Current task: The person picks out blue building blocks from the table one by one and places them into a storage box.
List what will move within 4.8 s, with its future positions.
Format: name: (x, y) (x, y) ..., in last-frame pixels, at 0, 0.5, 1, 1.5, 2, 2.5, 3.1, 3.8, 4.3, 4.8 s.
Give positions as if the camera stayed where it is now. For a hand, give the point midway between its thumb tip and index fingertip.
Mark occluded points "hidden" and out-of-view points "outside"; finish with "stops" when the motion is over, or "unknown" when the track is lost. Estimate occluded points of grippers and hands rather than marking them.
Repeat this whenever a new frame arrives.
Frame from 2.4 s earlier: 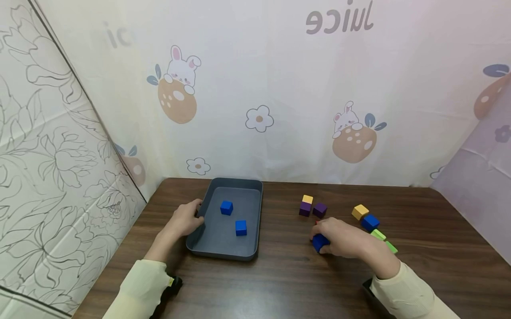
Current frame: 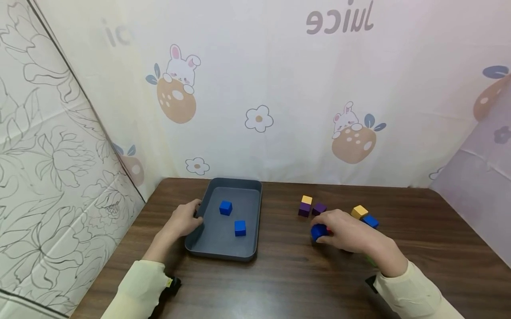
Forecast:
blue building block: (319, 232) (314, 231) (306, 223) (296, 214) (281, 206) (269, 201) (252, 197) (240, 195) (234, 197) (236, 198)
right hand: (322, 236) (317, 235) (310, 227) (300, 218) (284, 212) (272, 207) (255, 202) (242, 199) (237, 202) (241, 205)

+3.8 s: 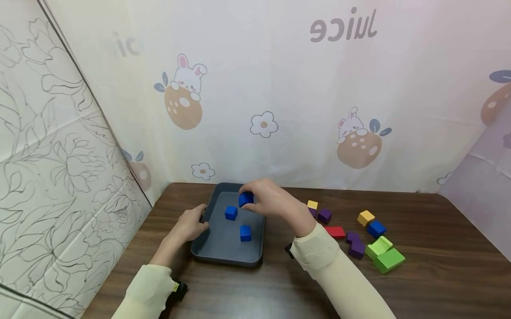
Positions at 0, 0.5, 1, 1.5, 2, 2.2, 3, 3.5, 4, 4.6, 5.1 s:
right hand: (248, 203) (243, 207) (246, 209) (246, 208) (248, 204) (250, 205) (250, 206) (248, 202) (253, 204) (267, 216) (282, 216)

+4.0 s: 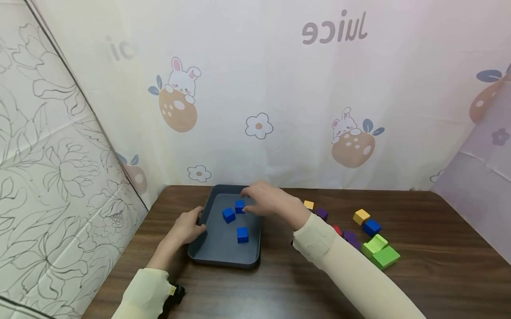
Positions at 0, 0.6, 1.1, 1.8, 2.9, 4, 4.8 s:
right hand: (249, 205) (263, 216) (278, 217) (295, 213) (326, 210) (367, 206) (382, 213)

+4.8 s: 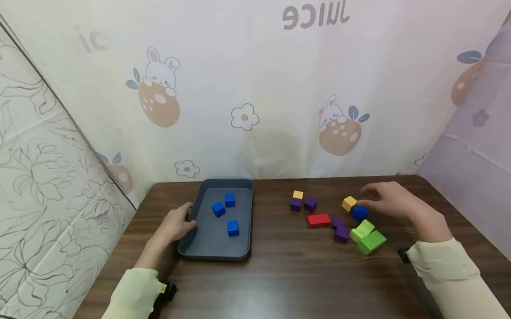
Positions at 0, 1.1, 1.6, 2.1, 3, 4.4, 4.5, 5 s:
blue building block: (359, 214) (360, 212) (365, 209) (365, 207) (366, 207) (370, 200) (370, 200) (366, 197)
right hand: (369, 200) (373, 209) (377, 205) (372, 207) (372, 210) (376, 202) (375, 201) (372, 199)

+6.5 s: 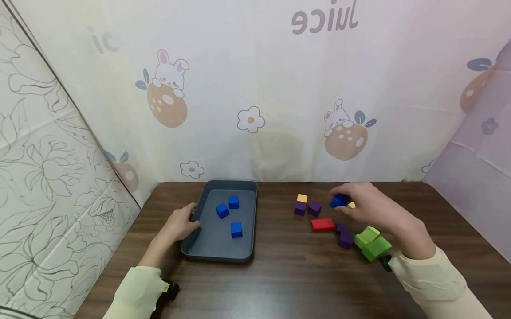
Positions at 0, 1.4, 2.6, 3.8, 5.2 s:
blue building block: (339, 201) (289, 191) (242, 209) (220, 227) (219, 236)
right hand: (341, 204) (292, 196) (246, 213) (225, 230) (224, 240)

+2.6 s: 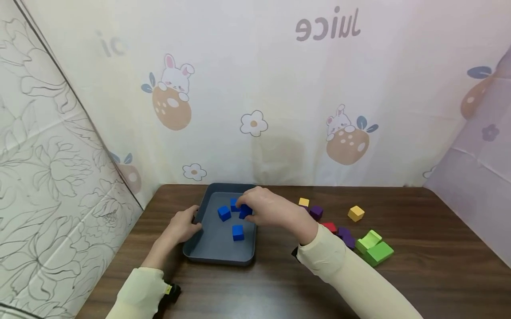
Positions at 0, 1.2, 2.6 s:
blue building block: (245, 212) (223, 229) (222, 238)
right hand: (249, 216) (227, 232) (226, 243)

